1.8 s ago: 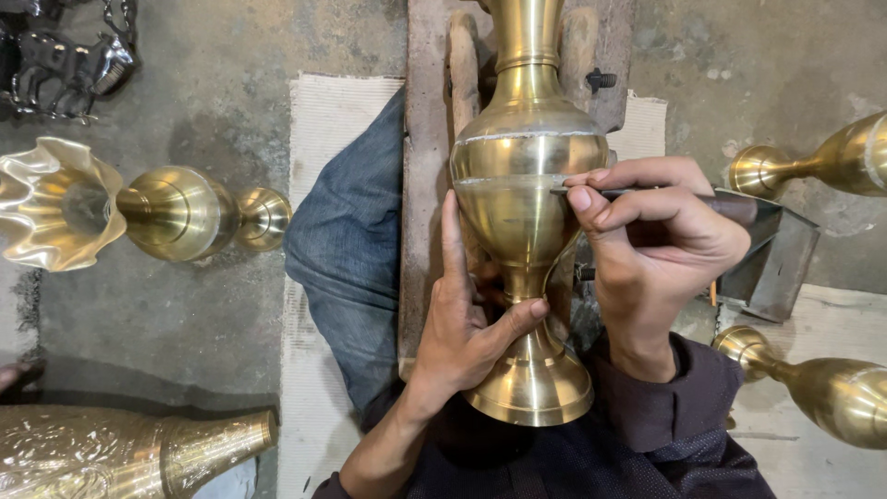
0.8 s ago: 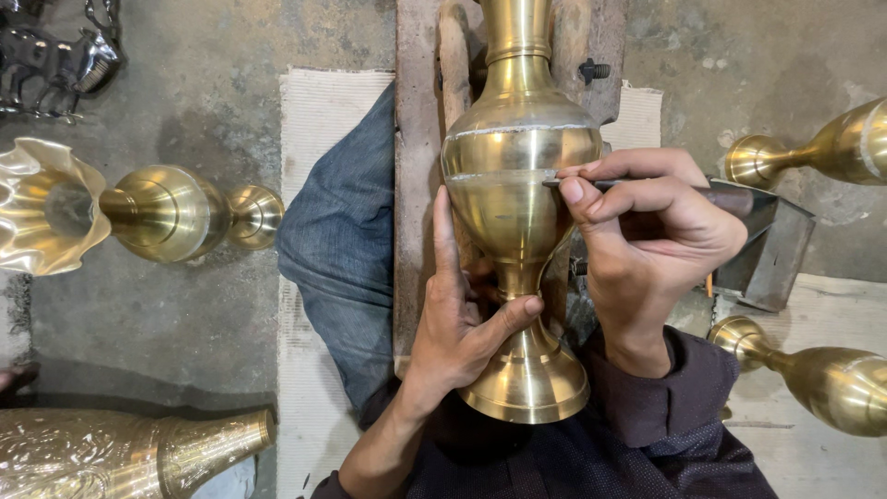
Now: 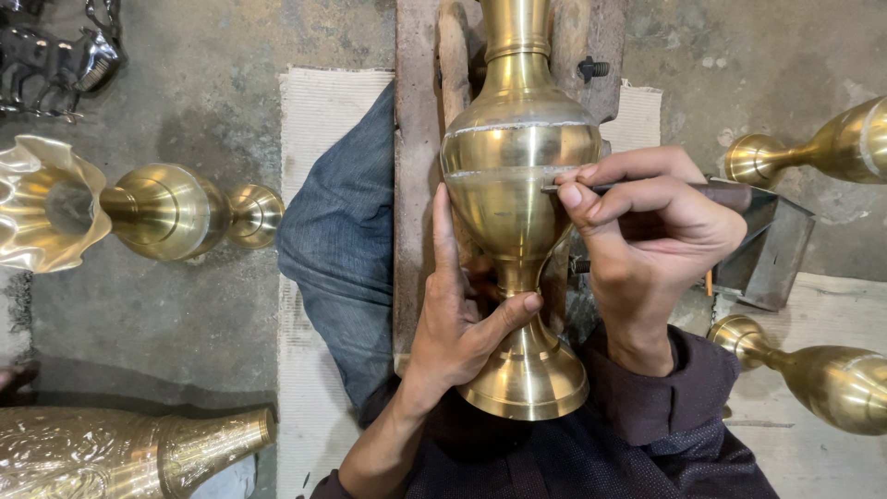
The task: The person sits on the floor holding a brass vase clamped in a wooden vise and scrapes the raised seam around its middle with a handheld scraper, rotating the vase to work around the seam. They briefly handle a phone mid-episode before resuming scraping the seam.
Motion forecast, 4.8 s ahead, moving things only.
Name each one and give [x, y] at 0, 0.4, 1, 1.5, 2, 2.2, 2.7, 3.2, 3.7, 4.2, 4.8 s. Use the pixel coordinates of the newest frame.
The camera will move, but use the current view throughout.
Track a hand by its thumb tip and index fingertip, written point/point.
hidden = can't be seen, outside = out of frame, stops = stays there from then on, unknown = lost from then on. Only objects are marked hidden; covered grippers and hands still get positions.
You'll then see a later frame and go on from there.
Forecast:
metal scraper with dark wooden handle: [647, 191] [647, 190] [645, 206] [643, 218] [638, 241] [637, 247] [630, 260] hidden hidden hidden [657, 213]
left hand: [540, 295]/[436, 186] [540, 297]/[436, 183] [539, 299]/[436, 188] [538, 300]/[433, 188] [540, 303]/[434, 192] [541, 301]/[435, 189] [540, 301]/[434, 189] [522, 313]/[461, 197] [543, 298]/[447, 205] [548, 308]/[439, 204] [542, 301]/[437, 197]
right hand: [567, 178]/[590, 207] [570, 175]/[587, 205] [565, 193]/[585, 226] [563, 210]/[587, 238] [562, 226]/[584, 257] [555, 240]/[583, 267] [553, 263]/[575, 279] outside outside [729, 498]/[763, 488] [587, 208]/[606, 213]

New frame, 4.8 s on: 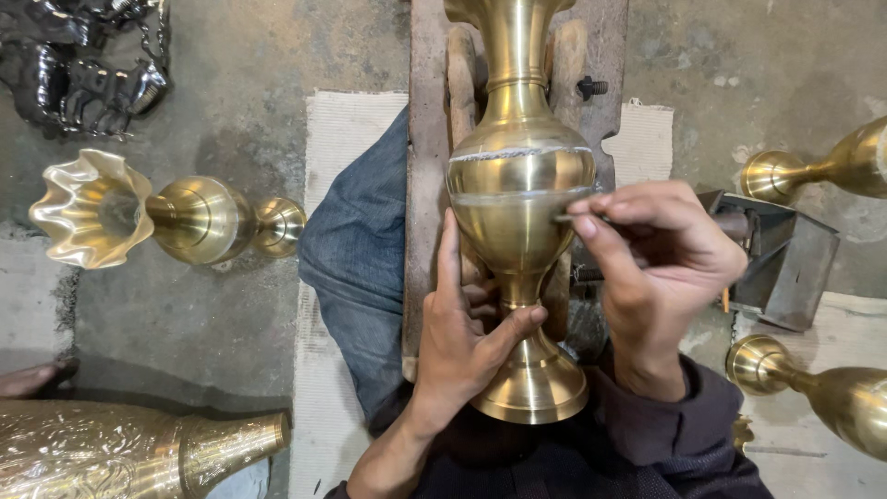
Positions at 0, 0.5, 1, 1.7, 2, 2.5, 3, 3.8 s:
right hand: [585, 215]/[602, 219] [574, 198]/[595, 217] [574, 201]/[595, 225] [570, 200]/[586, 231] [574, 207]/[591, 232] [571, 209]/[591, 232] [573, 203]/[592, 225] [567, 219]/[591, 249]

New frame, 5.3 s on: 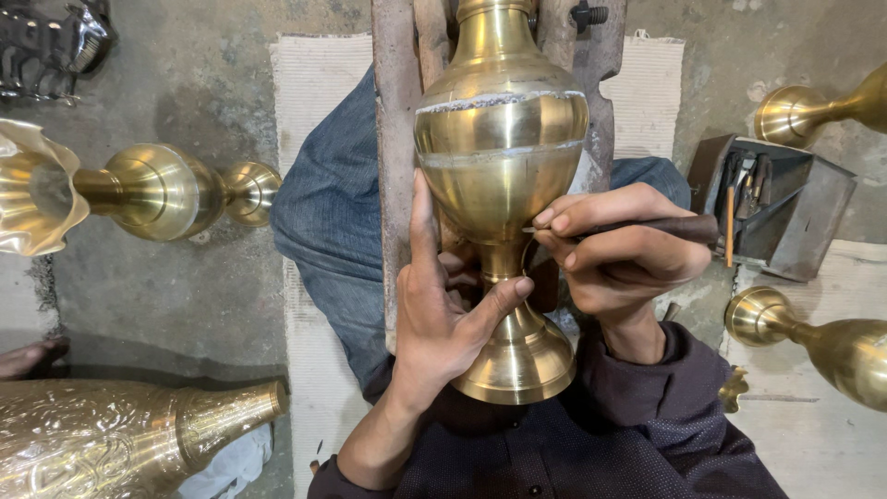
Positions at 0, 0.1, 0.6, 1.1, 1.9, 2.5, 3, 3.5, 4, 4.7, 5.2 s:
brass vase with fluted rim and two seams: [500, 157] [500, 156] [500, 148] [501, 146] [494, 145] [489, 141] [493, 137] [492, 137] [458, 151] [490, 160] [495, 152]
metal scraper with dark wooden handle: [621, 229] [619, 231] [639, 221] [660, 242] hidden hidden [655, 400] [609, 348] [644, 349] [643, 340] [617, 329]
left hand: [524, 277]/[414, 169] [522, 279]/[412, 171] [519, 285]/[415, 162] [533, 287]/[418, 158] [520, 280]/[414, 169] [515, 278]/[428, 175] [524, 266]/[434, 158] [523, 266]/[429, 146] [537, 292]/[445, 190] [562, 288]/[444, 180] [541, 281]/[417, 182]
right hand: [539, 228]/[568, 252] [537, 229]/[566, 253] [566, 231]/[600, 252] [612, 255]/[640, 273] outside outside [599, 445]/[586, 412] [574, 386]/[567, 368] [631, 378]/[593, 345] [607, 351]/[605, 360] [591, 343]/[578, 349]

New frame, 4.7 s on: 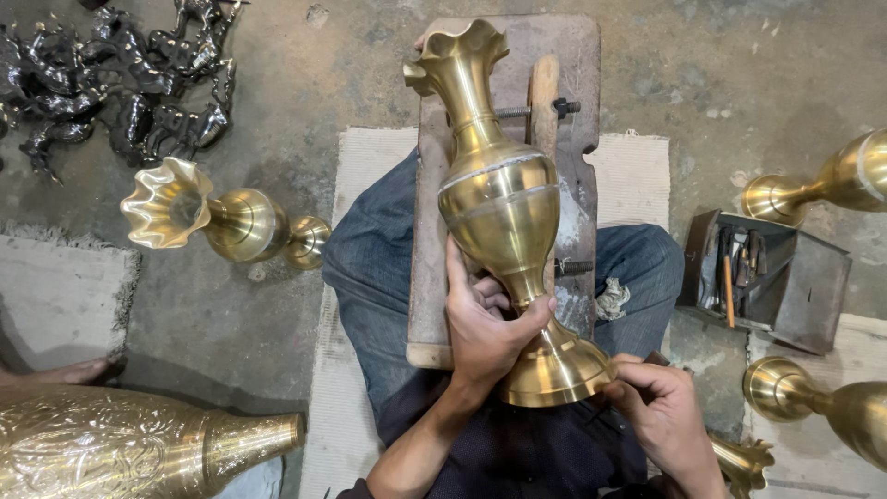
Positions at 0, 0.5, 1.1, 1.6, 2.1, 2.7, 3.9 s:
brass vase with fluted rim and two seams: [500, 208] [505, 203] [503, 205] [499, 207] [493, 210] [493, 282] [521, 243]
metal scraper with dark wooden handle: [638, 374] [615, 366] [610, 366] [611, 367] [654, 280] [726, 136] [636, 37]
left hand: [552, 299]/[464, 216] [537, 296]/[443, 217] [532, 298]/[441, 213] [530, 291]/[436, 213] [486, 100]/[488, 100] [460, 392]/[426, 326] [549, 351]/[548, 310]
right hand: [604, 382]/[605, 395] [590, 375]/[581, 387] [581, 375]/[578, 389] [578, 378]/[575, 393] [577, 407]/[560, 398] [663, 149]/[663, 146] [554, 66]/[563, 15]

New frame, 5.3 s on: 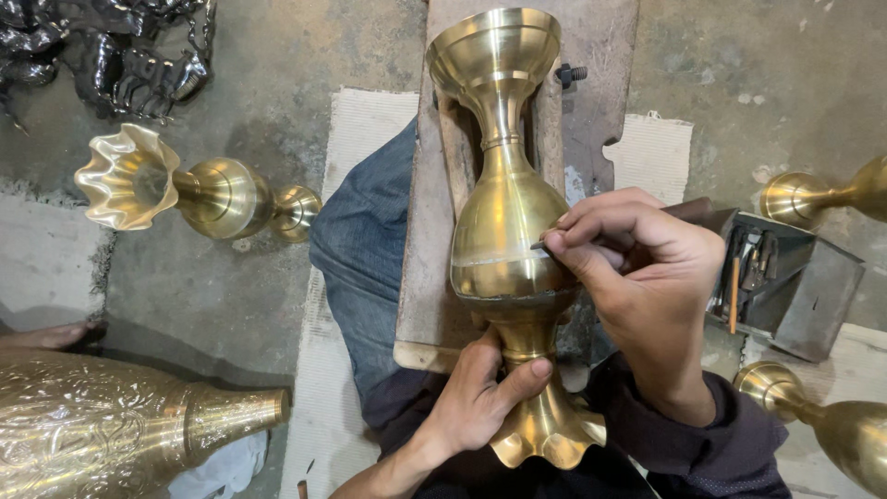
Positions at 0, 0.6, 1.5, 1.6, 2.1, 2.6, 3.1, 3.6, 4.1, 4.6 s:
metal scraper with dark wooden handle: [624, 225] [623, 229] [628, 247] [626, 243] [629, 252] [632, 265] [634, 280] [636, 296] [637, 309] [637, 314]
right hand: [554, 237]/[569, 234] [555, 238]/[577, 247] [557, 259]/[585, 274] [556, 250]/[584, 269] [559, 256]/[586, 277] [558, 264]/[586, 286] [562, 282]/[585, 303] [560, 292]/[588, 319] [557, 303]/[590, 330] [554, 311]/[592, 336]

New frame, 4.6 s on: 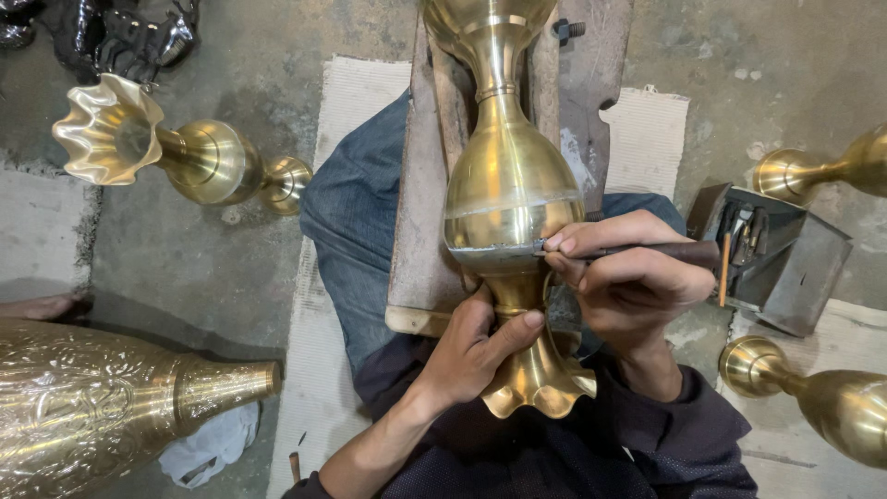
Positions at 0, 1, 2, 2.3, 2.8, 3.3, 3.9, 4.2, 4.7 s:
metal scraper with dark wooden handle: [628, 252] [664, 248] [635, 185] [619, 171] [635, 154] [618, 159] [618, 166] [620, 173] [622, 179]
left hand: [536, 317]/[538, 297] [522, 333]/[521, 282] [529, 325]/[524, 284] [533, 325]/[524, 285] [532, 321]/[524, 286] stops
right hand: [546, 254]/[583, 277] [608, 258]/[639, 283] [570, 193]/[596, 208] [549, 186]/[576, 185] [576, 170]/[610, 174] [548, 182]/[573, 179] [548, 184]/[582, 197] [549, 190]/[603, 215] [548, 192]/[607, 220]

